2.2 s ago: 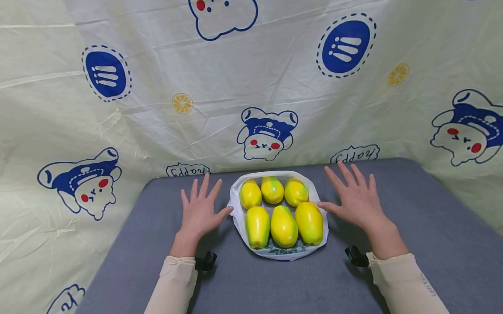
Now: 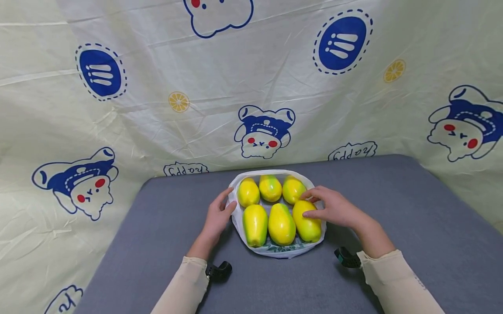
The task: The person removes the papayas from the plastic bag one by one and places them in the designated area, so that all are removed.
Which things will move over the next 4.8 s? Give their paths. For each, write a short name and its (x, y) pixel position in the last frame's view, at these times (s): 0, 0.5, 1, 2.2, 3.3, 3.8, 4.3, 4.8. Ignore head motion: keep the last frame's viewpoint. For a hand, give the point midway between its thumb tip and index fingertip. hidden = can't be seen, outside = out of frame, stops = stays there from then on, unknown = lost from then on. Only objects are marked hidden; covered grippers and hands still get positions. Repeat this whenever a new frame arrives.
yellow-green papaya: (307, 221) (306, 221) (306, 221) (308, 213) (337, 185) (341, 189) (341, 190) (337, 187)
right hand: (309, 206) (307, 211) (307, 218) (308, 204) (344, 171) (348, 176) (346, 179) (343, 181)

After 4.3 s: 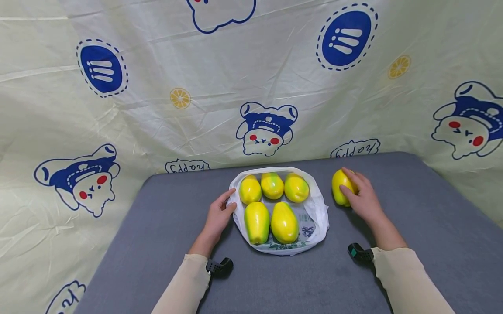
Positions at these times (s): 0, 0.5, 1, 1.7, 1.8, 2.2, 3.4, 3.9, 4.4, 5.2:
yellow-green papaya: (284, 222) (284, 222) (284, 222) (284, 222) (284, 222) (284, 222) (285, 224) (286, 222) (292, 204) (316, 178)
right hand: (349, 177) (346, 179) (343, 172) (306, 179) (300, 186) (292, 197) (286, 220) (288, 216) (297, 200) (322, 172)

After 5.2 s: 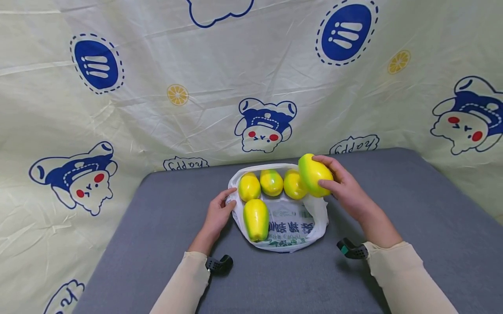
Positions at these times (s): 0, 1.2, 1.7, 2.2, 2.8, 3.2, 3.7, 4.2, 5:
yellow-green papaya: (315, 175) (347, 169) (353, 170) (358, 173) (363, 175) (364, 179) (362, 184) stops
right hand: (321, 169) (354, 161) (360, 161) (366, 163) (371, 165) (370, 168) (364, 175) (362, 175) (358, 163)

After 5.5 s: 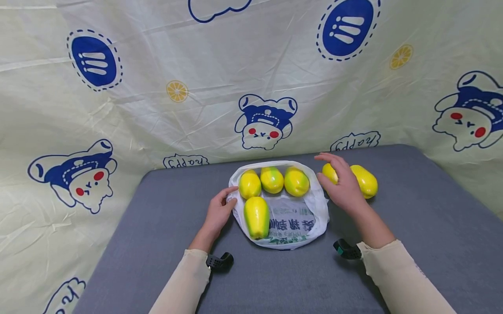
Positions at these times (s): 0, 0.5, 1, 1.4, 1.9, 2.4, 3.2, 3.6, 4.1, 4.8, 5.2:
yellow-green papaya: (257, 217) (257, 217) (257, 217) (257, 217) (256, 217) (256, 219) (259, 217) (262, 212) (281, 204) (324, 202) (346, 202)
right hand: (324, 166) (303, 177) (281, 194) (272, 204) (268, 209) (265, 211) (264, 210) (269, 202) (287, 192) (327, 190) (346, 192)

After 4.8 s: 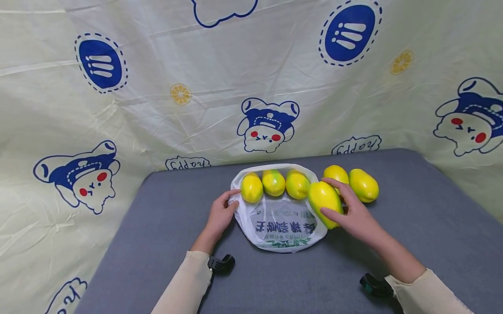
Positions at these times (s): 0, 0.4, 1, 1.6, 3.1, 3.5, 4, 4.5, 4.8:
yellow-green papaya: (326, 205) (347, 205) (357, 210) (359, 212) stops
right hand: (329, 193) (348, 195) (357, 201) (361, 206) (333, 186) (314, 178) (318, 182) (320, 187) (320, 189)

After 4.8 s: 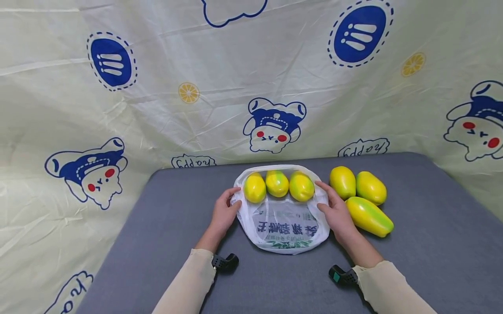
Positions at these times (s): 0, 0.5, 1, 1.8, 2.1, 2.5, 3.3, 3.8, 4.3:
yellow-green papaya: (255, 188) (255, 188) (255, 188) (254, 189) (254, 189) (253, 190) (250, 189) (247, 186) (233, 176)
left hand: (250, 193) (244, 190) (256, 175) (260, 183) (263, 184) (264, 186) (260, 188) (254, 184) (236, 176)

